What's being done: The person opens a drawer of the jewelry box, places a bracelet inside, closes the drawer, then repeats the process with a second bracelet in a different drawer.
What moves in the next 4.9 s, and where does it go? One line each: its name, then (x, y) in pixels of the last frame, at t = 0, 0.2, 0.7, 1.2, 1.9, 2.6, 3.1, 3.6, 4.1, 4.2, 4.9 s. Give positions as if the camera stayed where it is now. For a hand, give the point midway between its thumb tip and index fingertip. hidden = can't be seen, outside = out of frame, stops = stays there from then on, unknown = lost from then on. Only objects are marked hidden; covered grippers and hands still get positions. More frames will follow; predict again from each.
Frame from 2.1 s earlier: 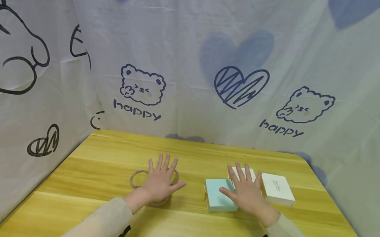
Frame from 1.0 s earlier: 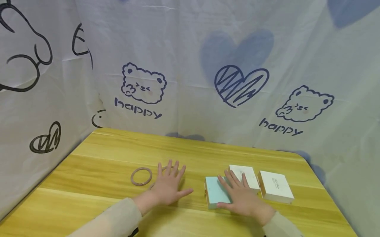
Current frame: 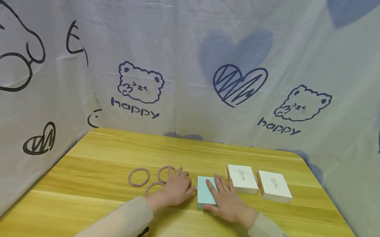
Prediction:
mauve bangle bracelet: (167, 175) (167, 175) (167, 175) (167, 175) (167, 175) (167, 175) (168, 175) (170, 171) (174, 172) (176, 173) (187, 185)
left hand: (191, 185) (193, 184) (191, 184) (187, 183) (179, 183) (172, 169) (171, 171) (171, 168) (176, 168) (177, 169) (189, 180)

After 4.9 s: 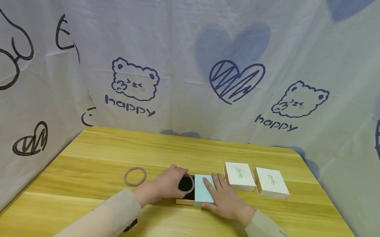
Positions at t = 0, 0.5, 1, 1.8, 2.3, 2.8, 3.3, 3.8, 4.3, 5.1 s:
light blue jewelry box: (202, 190) (202, 190) (202, 190) (202, 190) (202, 189) (203, 190) (204, 190) (206, 189) (208, 189) (206, 181)
mauve bangle bracelet: (184, 184) (186, 186) (187, 187) (188, 188) (190, 189) (190, 189) (190, 189) (190, 189) hidden hidden
left hand: (186, 179) (189, 182) (191, 182) (192, 181) (180, 178) (178, 191) (183, 190) (186, 193) (194, 193) (189, 184)

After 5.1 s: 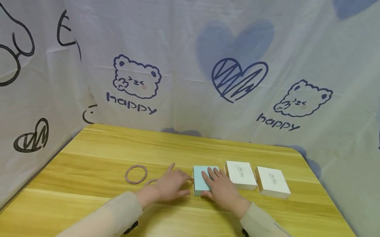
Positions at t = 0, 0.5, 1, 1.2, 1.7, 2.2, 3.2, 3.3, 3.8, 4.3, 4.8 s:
light blue jewelry box: (207, 180) (205, 166) (203, 156) stops
white jewelry box: (241, 174) (241, 174) (241, 174) (241, 174) (241, 175) (237, 180) (211, 191) (208, 192) (208, 192) (205, 191) (202, 191)
left hand: (190, 183) (183, 178) (174, 176) (175, 176) (179, 176) (181, 175) (190, 185) (191, 186) (190, 186) (184, 186) (176, 186)
right hand: (200, 179) (198, 168) (199, 160) (207, 159) (231, 170) (227, 175) (204, 188) stops

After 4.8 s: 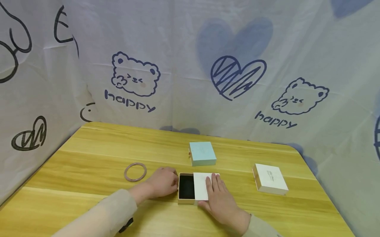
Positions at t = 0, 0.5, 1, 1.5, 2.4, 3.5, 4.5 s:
mauve bangle bracelet: (153, 188) (153, 188) (153, 188) (155, 187) (163, 181) (184, 184) (187, 186)
left hand: (176, 183) (174, 184) (166, 182) (155, 185) (163, 179) (182, 181) (189, 183)

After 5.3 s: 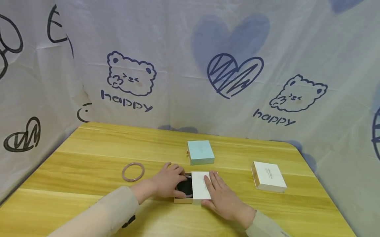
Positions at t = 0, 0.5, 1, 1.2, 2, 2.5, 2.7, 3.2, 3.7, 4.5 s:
white jewelry box: (200, 188) (200, 188) (200, 187) (201, 188) (204, 188) (205, 188) (206, 188) (227, 182) (230, 166) (228, 159)
left hand: (186, 183) (174, 186) (176, 192) (178, 191) (188, 190) (191, 189) (189, 186) (183, 182) unknown

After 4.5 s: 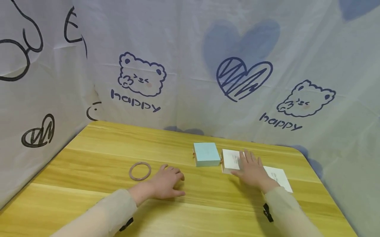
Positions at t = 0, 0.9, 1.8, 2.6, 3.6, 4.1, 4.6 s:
white jewelry box: (277, 180) (273, 187) (231, 196) (219, 191) (213, 186) stops
left hand: (184, 184) (184, 184) (186, 184) (183, 183) (193, 180) stops
right hand: (233, 158) (255, 182) (215, 194) (211, 187) (209, 183) (210, 183) unknown

